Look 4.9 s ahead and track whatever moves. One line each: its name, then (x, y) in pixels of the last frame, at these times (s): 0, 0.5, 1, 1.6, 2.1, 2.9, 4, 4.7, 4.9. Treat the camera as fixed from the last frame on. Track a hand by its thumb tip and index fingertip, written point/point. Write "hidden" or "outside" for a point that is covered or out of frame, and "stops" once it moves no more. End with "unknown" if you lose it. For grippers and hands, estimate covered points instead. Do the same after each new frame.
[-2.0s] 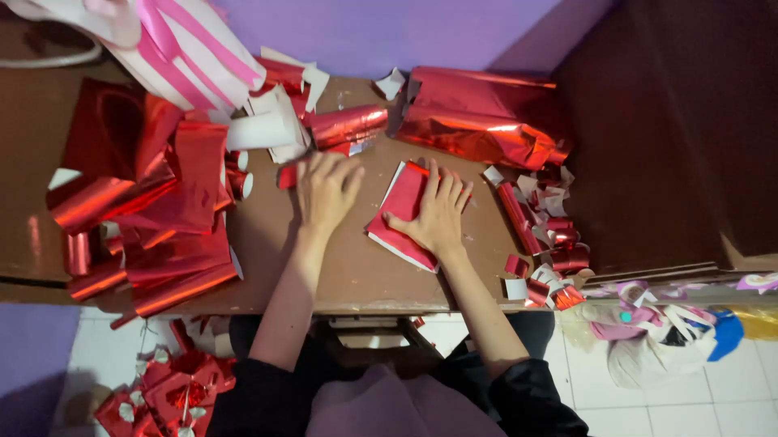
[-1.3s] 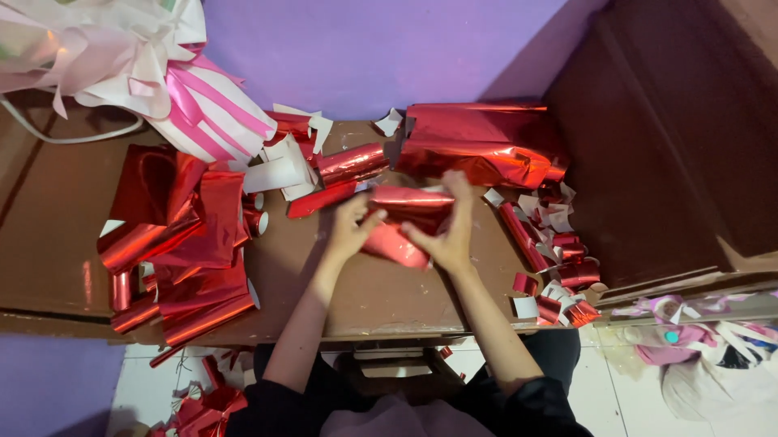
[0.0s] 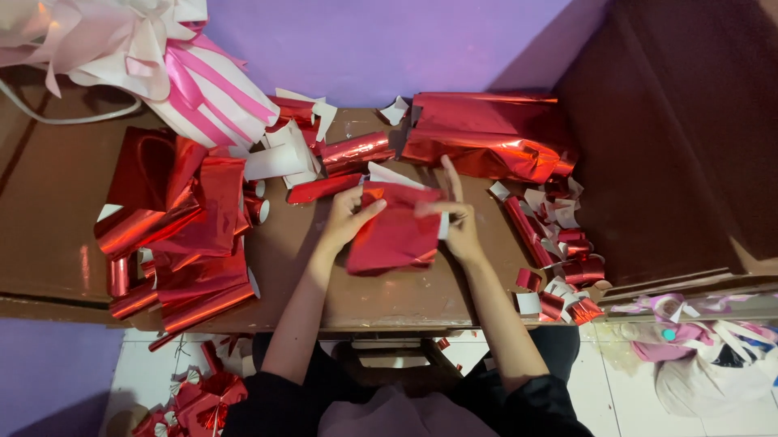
small red foil sheets with white backing: (396, 226) (405, 200) (378, 175) (159, 174) (180, 175) (195, 186) stops
long red foil sheet with white backing: (489, 155) (489, 155) (489, 155) (489, 155) (489, 155) (462, 155) (414, 155) (420, 142) (416, 145)
left hand: (390, 202)/(387, 198) (360, 186)/(363, 188) (381, 183)/(370, 171) (132, 191)/(41, 181) (212, 167)/(162, 148) (423, 192)/(423, 172) (392, 153)/(385, 148) (361, 141)/(354, 132) (366, 142)/(345, 138)
right hand: (439, 203)/(439, 193) (456, 189)/(465, 176) (397, 224)/(379, 204) (401, 214)/(410, 182) (402, 217)/(403, 196) (452, 181)/(466, 154) (420, 180)/(482, 123) (483, 165)/(480, 166) (516, 149)/(464, 145)

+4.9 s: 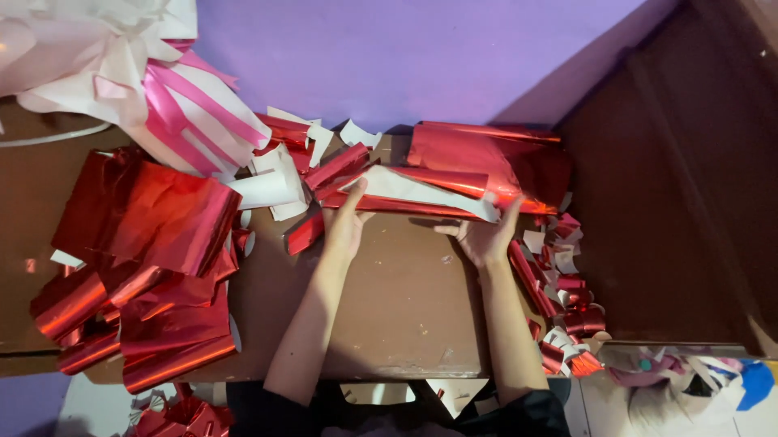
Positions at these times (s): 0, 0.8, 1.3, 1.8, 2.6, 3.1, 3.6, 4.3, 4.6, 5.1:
long red foil sheet with white backing: (423, 192) (393, 184) (354, 164) (349, 171) (357, 182) (343, 179) (348, 167) (349, 162) (344, 157) (332, 160)
left hand: (365, 178)/(341, 169) (413, 205)/(403, 194) (387, 188)/(380, 184) (390, 192)/(383, 186) (417, 206)/(404, 201) (403, 193)/(392, 199) (400, 206)/(391, 203) (399, 207)/(392, 206) (396, 206)/(389, 210) (386, 199)/(374, 190)
right hand: (524, 196)/(468, 186) (449, 216)/(435, 204) (401, 241)/(404, 231) (414, 223)/(414, 212) (418, 217)/(416, 221) (409, 228)/(416, 232) (402, 235)/(411, 242) (399, 240)/(410, 249) (394, 249)/(400, 252) (435, 206)/(443, 213)

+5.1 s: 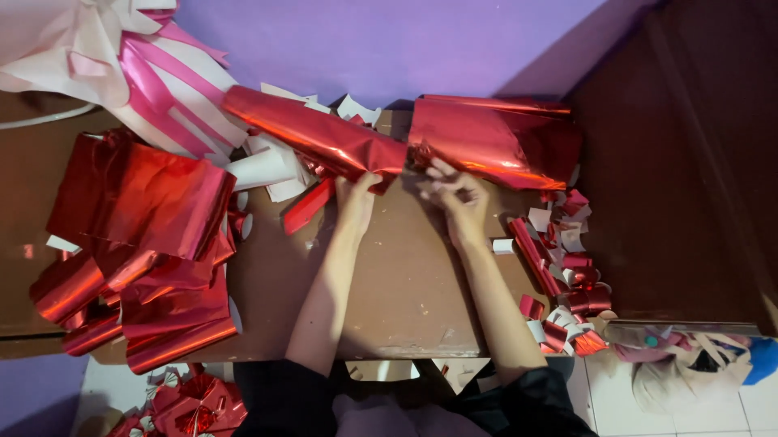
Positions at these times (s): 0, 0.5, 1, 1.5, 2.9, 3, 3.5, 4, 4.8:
long red foil sheet with white backing: (326, 136) (349, 122) (366, 130) (369, 134) (352, 123) (354, 120) (383, 141) (383, 145) (435, 208)
left hand: (383, 176)/(371, 167) (375, 181)/(366, 171) (376, 176)/(368, 164) (421, 177)/(412, 170) (394, 176)/(378, 159) (389, 174)/(374, 158) (327, 170)/(345, 157) (337, 170)/(359, 162) (408, 192)/(404, 160)
right hand: (432, 182)/(441, 189) (445, 176)/(436, 170) (437, 188)/(434, 179) (439, 177)/(442, 170) (503, 177)/(488, 170) (496, 174)/(477, 177) (567, 181)/(560, 167) (562, 184)/(598, 184) (445, 205)/(466, 161)

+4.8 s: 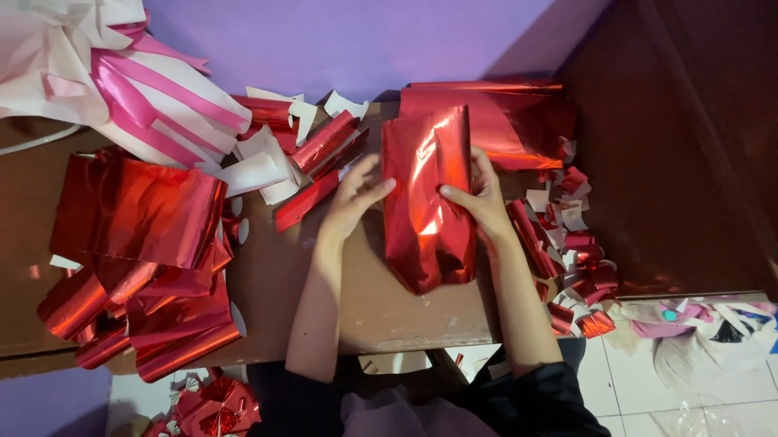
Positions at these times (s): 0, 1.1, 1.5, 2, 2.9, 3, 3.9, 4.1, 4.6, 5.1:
long red foil sheet with white backing: (427, 198) (402, 179) (405, 181) (402, 182) (407, 190) stops
left hand: (397, 185)/(392, 152) (360, 172)/(350, 169) (364, 209)/(371, 197) (366, 229)/(364, 217) (379, 193)/(373, 159) (391, 193)/(399, 180) stops
right hand: (436, 194)/(454, 147) (458, 185)/(465, 187) (437, 219)/(436, 207) (433, 211)/(438, 208) (437, 206)/(437, 186) (436, 209)/(439, 180) (436, 200)/(445, 166) (437, 202)/(449, 172) (455, 183)/(450, 167) (452, 184)/(446, 171)

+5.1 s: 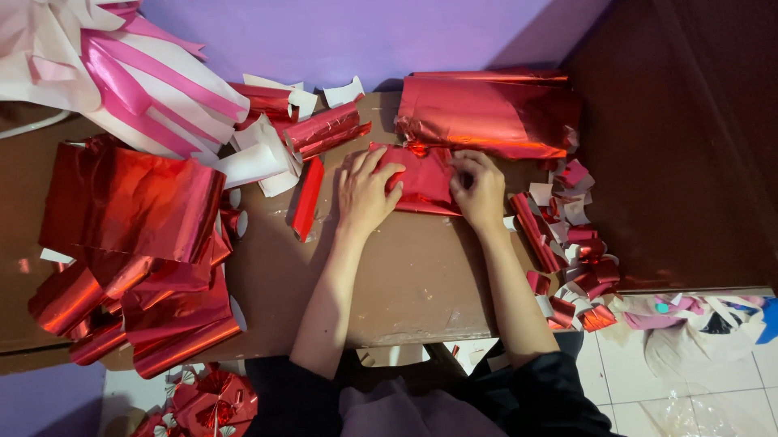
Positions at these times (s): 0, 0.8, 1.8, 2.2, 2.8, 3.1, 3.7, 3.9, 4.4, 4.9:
red utility knife: (309, 193) (309, 193) (309, 193) (309, 193) (309, 193) (309, 193) (315, 178) (316, 177) (387, 159) (389, 168)
left hand: (399, 185)/(402, 170) (398, 190)/(402, 177) (398, 190)/(401, 177) (399, 189)/(404, 175) (400, 191)/(406, 175) (400, 189)/(405, 175) (322, 189)/(305, 179) (323, 163)/(313, 170) (390, 154)/(381, 145) (407, 163)/(399, 154)
right hand: (455, 176)/(449, 163) (456, 180)/(458, 166) (424, 198)/(417, 182) (422, 201)/(416, 182) stops

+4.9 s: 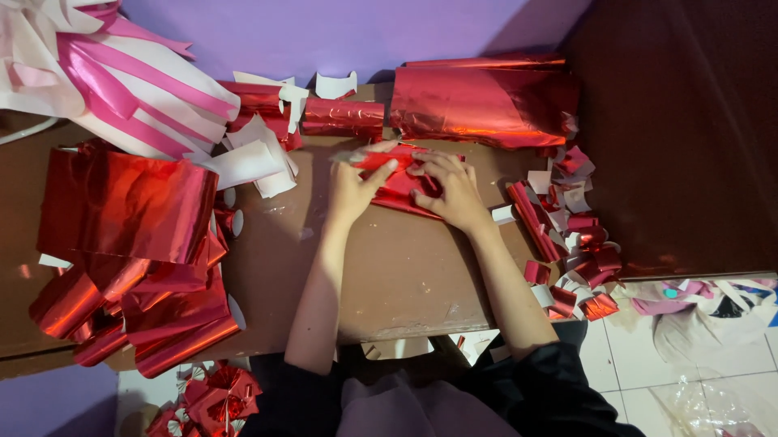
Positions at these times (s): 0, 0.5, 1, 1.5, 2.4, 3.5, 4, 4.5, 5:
long red foil sheet with white backing: (407, 186) (406, 187) (406, 185) (411, 181) (410, 177) (401, 181) (397, 190) (395, 198) (395, 201)
red utility knife: (382, 161) (361, 161) (358, 165) (358, 181) (356, 184) (304, 157) (324, 158) (331, 169) (357, 202)
left hand: (399, 155)/(392, 147) (387, 166)/(370, 148) (377, 181)/(356, 132) (372, 207)/(386, 187) (366, 209)/(383, 195) (321, 153)/(320, 140) (346, 147)/(323, 129) (358, 156)/(339, 134) (376, 192)/(382, 191)
right hand: (412, 197)/(414, 179) (413, 198)/(417, 181) (413, 197)/(414, 179) (413, 197)/(414, 180) (409, 215)/(414, 180) (419, 193)/(411, 175) (412, 197)/(414, 191) (412, 210)/(420, 178) (409, 211)/(403, 190)

